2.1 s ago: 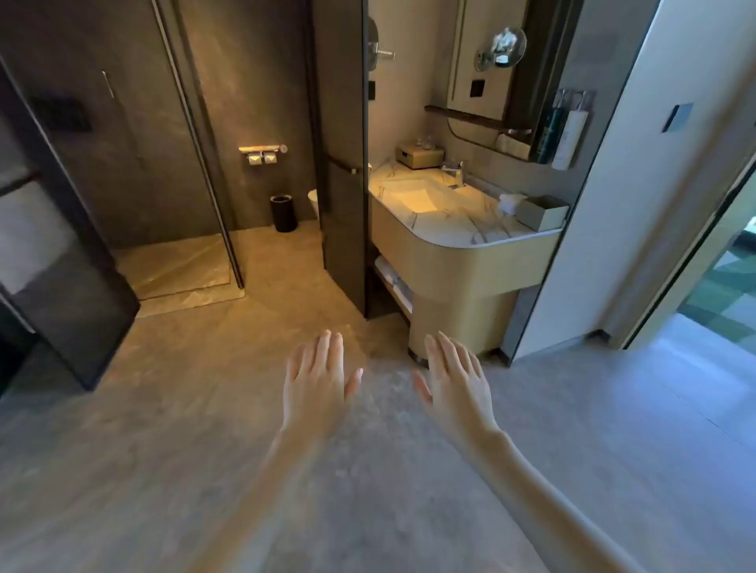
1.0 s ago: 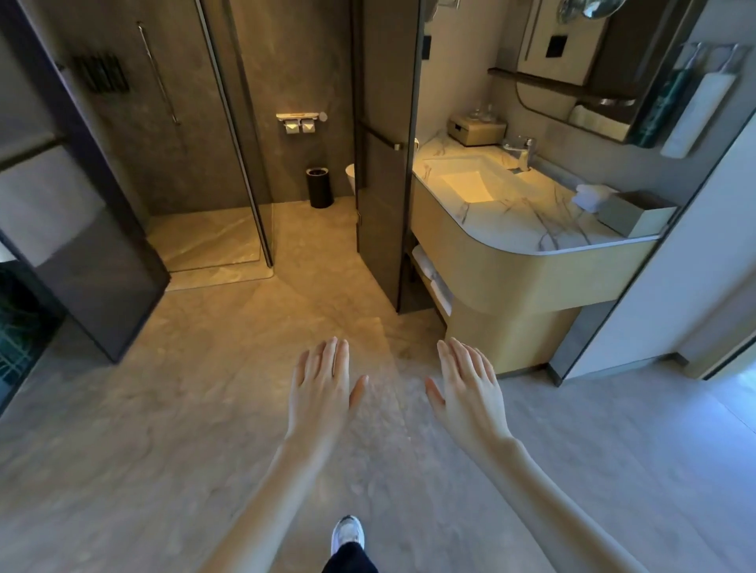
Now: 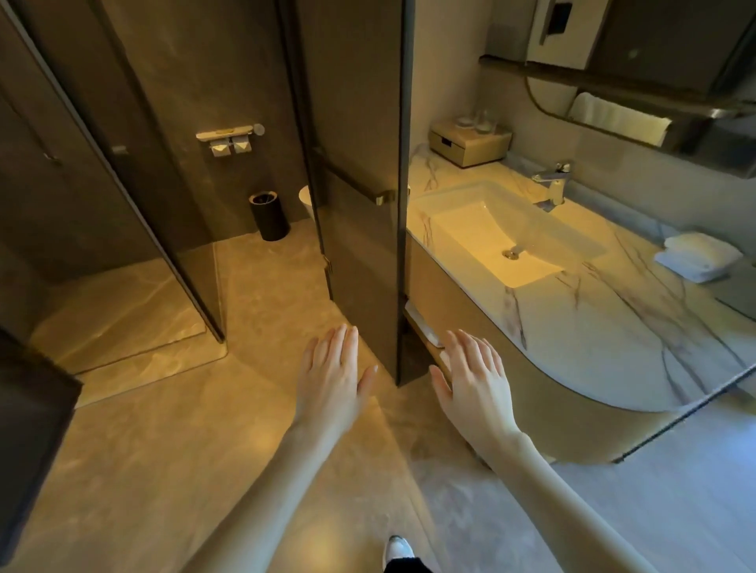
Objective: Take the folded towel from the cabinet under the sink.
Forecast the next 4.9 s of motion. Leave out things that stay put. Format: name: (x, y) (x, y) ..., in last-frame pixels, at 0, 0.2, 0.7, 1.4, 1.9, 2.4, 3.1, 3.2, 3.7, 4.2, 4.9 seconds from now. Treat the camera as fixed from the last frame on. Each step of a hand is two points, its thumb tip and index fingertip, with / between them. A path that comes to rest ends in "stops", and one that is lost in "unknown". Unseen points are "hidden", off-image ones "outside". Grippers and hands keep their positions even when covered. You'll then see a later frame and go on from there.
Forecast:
left hand: (374, 364)/(348, 335) (388, 305)/(368, 283) (404, 255)/(402, 241) (387, 292)/(397, 282) (405, 345)/(414, 334) (421, 370)/(429, 359) (446, 371)/(456, 361) (448, 371)/(458, 361) (444, 366)/(455, 365) (433, 372)/(443, 369) (437, 367)/(445, 357)
right hand: (438, 366)/(453, 340) (437, 314)/(452, 295) (435, 271)/(458, 268) (402, 318)/(420, 314) (418, 364)/(433, 361) (434, 386)/(447, 385) (462, 394)/(473, 387) (464, 394)/(474, 386) (468, 398)/(473, 390) (452, 403)/(457, 394) (460, 402)/(470, 402)

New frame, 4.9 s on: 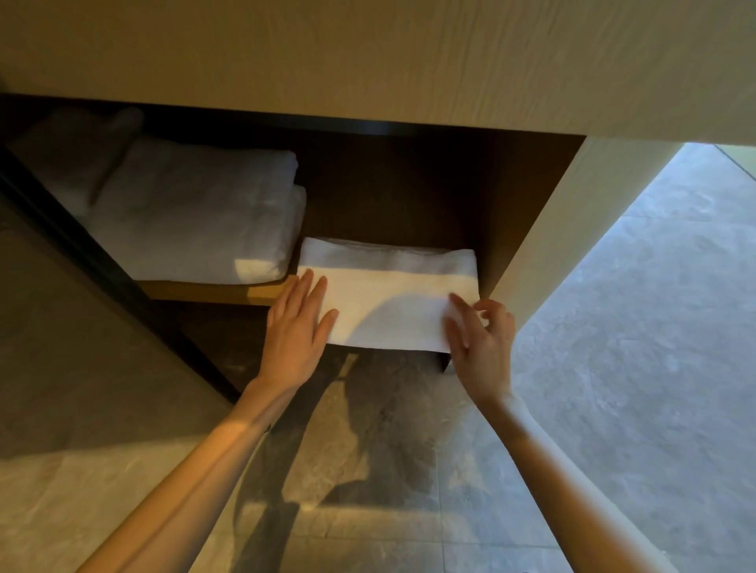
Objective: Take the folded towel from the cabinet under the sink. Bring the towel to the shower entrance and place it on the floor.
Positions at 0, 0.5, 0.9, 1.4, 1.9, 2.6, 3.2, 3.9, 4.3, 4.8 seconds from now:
white towel: (389, 297) (388, 298) (387, 309) (398, 337) hidden hidden hidden hidden hidden hidden
left hand: (336, 308)/(323, 274) (325, 303)/(310, 272) (321, 313)/(317, 278) (321, 356)/(325, 301) (173, 471)/(230, 243) unknown
right hand: (452, 316)/(459, 297) (450, 314)/(468, 280) (453, 330)/(462, 287) (467, 361)/(471, 303) outside unknown

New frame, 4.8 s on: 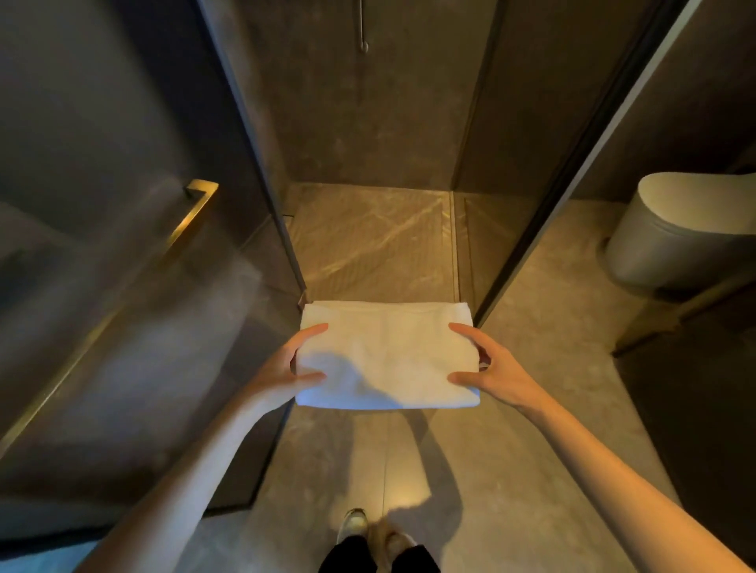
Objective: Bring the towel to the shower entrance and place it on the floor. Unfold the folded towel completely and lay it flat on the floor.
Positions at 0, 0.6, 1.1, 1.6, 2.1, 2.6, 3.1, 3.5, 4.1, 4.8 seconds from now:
white towel: (387, 356) (385, 405) (386, 420) (383, 416) (384, 414) (384, 415) (382, 418) (383, 432) stops
left hand: (329, 379)/(329, 329) (343, 422)/(344, 388) (354, 432)/(356, 408) (361, 424)/(361, 405) (358, 401)/(354, 390) (358, 399)/(358, 395) (350, 425)/(353, 418) (351, 463)/(354, 455) (346, 473)/(354, 469) (354, 432)/(358, 416)
right hand: (449, 375)/(450, 326) (427, 423)/(427, 387) (412, 433)/(414, 409) (406, 429)/(408, 409) (410, 404)/(415, 401) (412, 402)/(413, 403) (411, 425)/(410, 420) (410, 464)/(409, 460) (407, 467)/(404, 462) (416, 445)/(414, 424)

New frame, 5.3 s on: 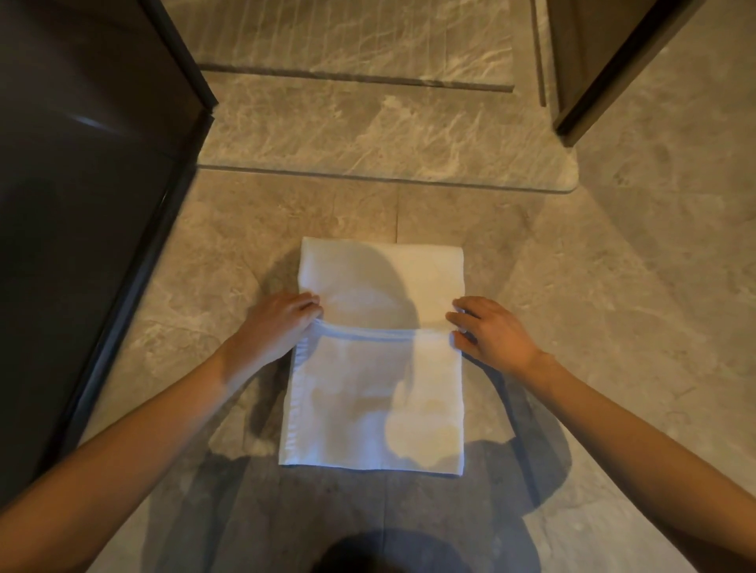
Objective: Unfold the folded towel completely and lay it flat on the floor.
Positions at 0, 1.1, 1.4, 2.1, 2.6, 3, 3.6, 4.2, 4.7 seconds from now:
white towel: (377, 352) (378, 363) (381, 334) (382, 337) (383, 340) (384, 344) (387, 361) (396, 361) (456, 362)
left hand: (301, 329)/(311, 323) (292, 243)/(294, 226) (317, 206)/(314, 209) (304, 274)/(295, 253) (313, 334)/(305, 311) (328, 349)/(313, 329) (336, 407)/(332, 395) (433, 435)/(415, 433) (631, 436)/(608, 431)
right hand: (460, 342)/(456, 325) (474, 241)/(472, 240) (463, 213)/(468, 228) (412, 230)/(415, 221) (324, 256)/(324, 260) (329, 262)/(330, 264) (381, 254)/(383, 260) (464, 237)/(453, 206) (607, 260)/(585, 228)

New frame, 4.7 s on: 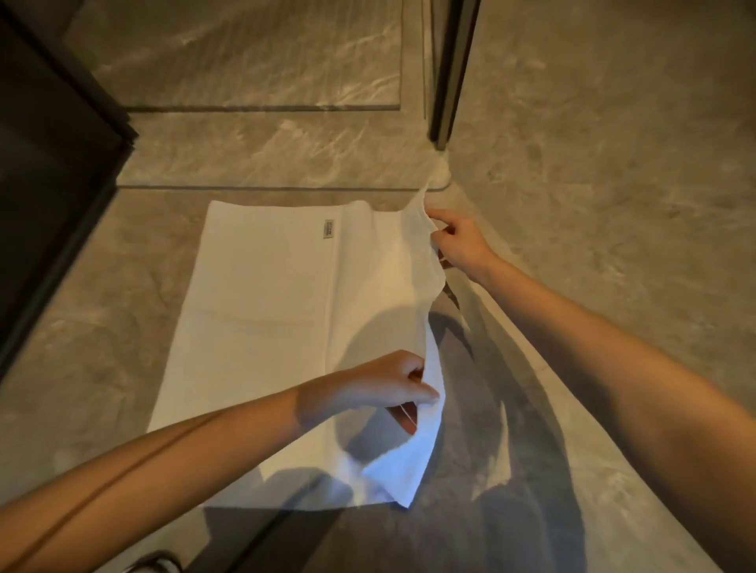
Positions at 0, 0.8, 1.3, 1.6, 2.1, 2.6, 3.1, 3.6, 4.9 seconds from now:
white towel: (314, 343) (330, 350) (330, 350) (330, 350) (326, 352) (321, 356) (219, 362) (104, 361) (233, 343)
left hand: (439, 395)/(419, 392) (460, 432)/(468, 401) (415, 413)/(417, 367) (317, 418)/(309, 384) (328, 448)/(308, 414) (278, 418)/(268, 424) (86, 415)/(73, 417) outside (129, 326)/(119, 296)
right hand: (437, 239)/(420, 212) (451, 296)/(459, 254) (439, 294)/(438, 271) (367, 266)/(361, 260) (341, 261)/(338, 271) (321, 259)/(320, 257) (203, 209)/(202, 207) (81, 202)/(76, 203) (196, 269)/(212, 239)

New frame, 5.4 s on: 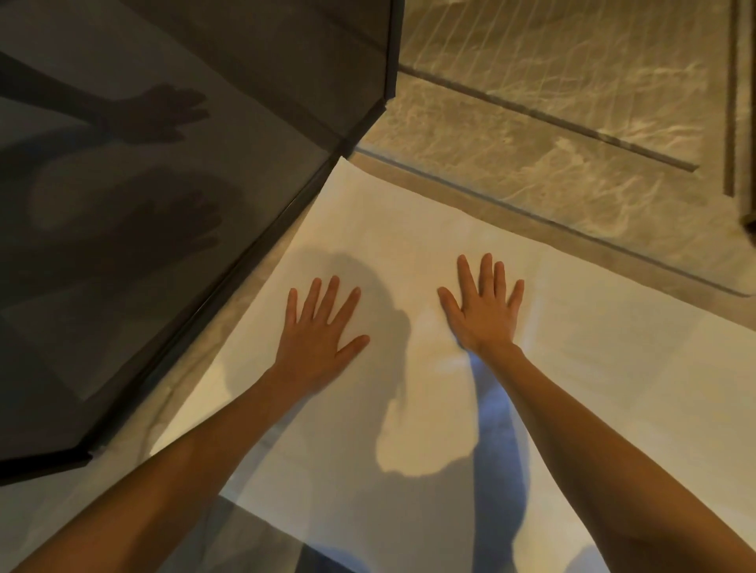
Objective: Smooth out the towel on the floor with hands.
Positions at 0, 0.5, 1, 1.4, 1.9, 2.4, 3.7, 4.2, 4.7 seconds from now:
left hand: (363, 336)/(351, 290) (364, 335)/(353, 287) (367, 256)/(342, 216) (368, 230)/(351, 195) (369, 232)/(351, 195) (350, 278)/(325, 235) (230, 424)/(206, 375) (274, 475)/(271, 409) (386, 527)/(392, 453)
right hand: (445, 290)/(466, 257) (446, 287)/(469, 256) (431, 261)/(450, 229) (377, 218)/(388, 188) (397, 224)/(418, 197) (421, 252)/(441, 224) (304, 418)/(327, 364) (313, 499)/(328, 432) (369, 530)/(390, 466)

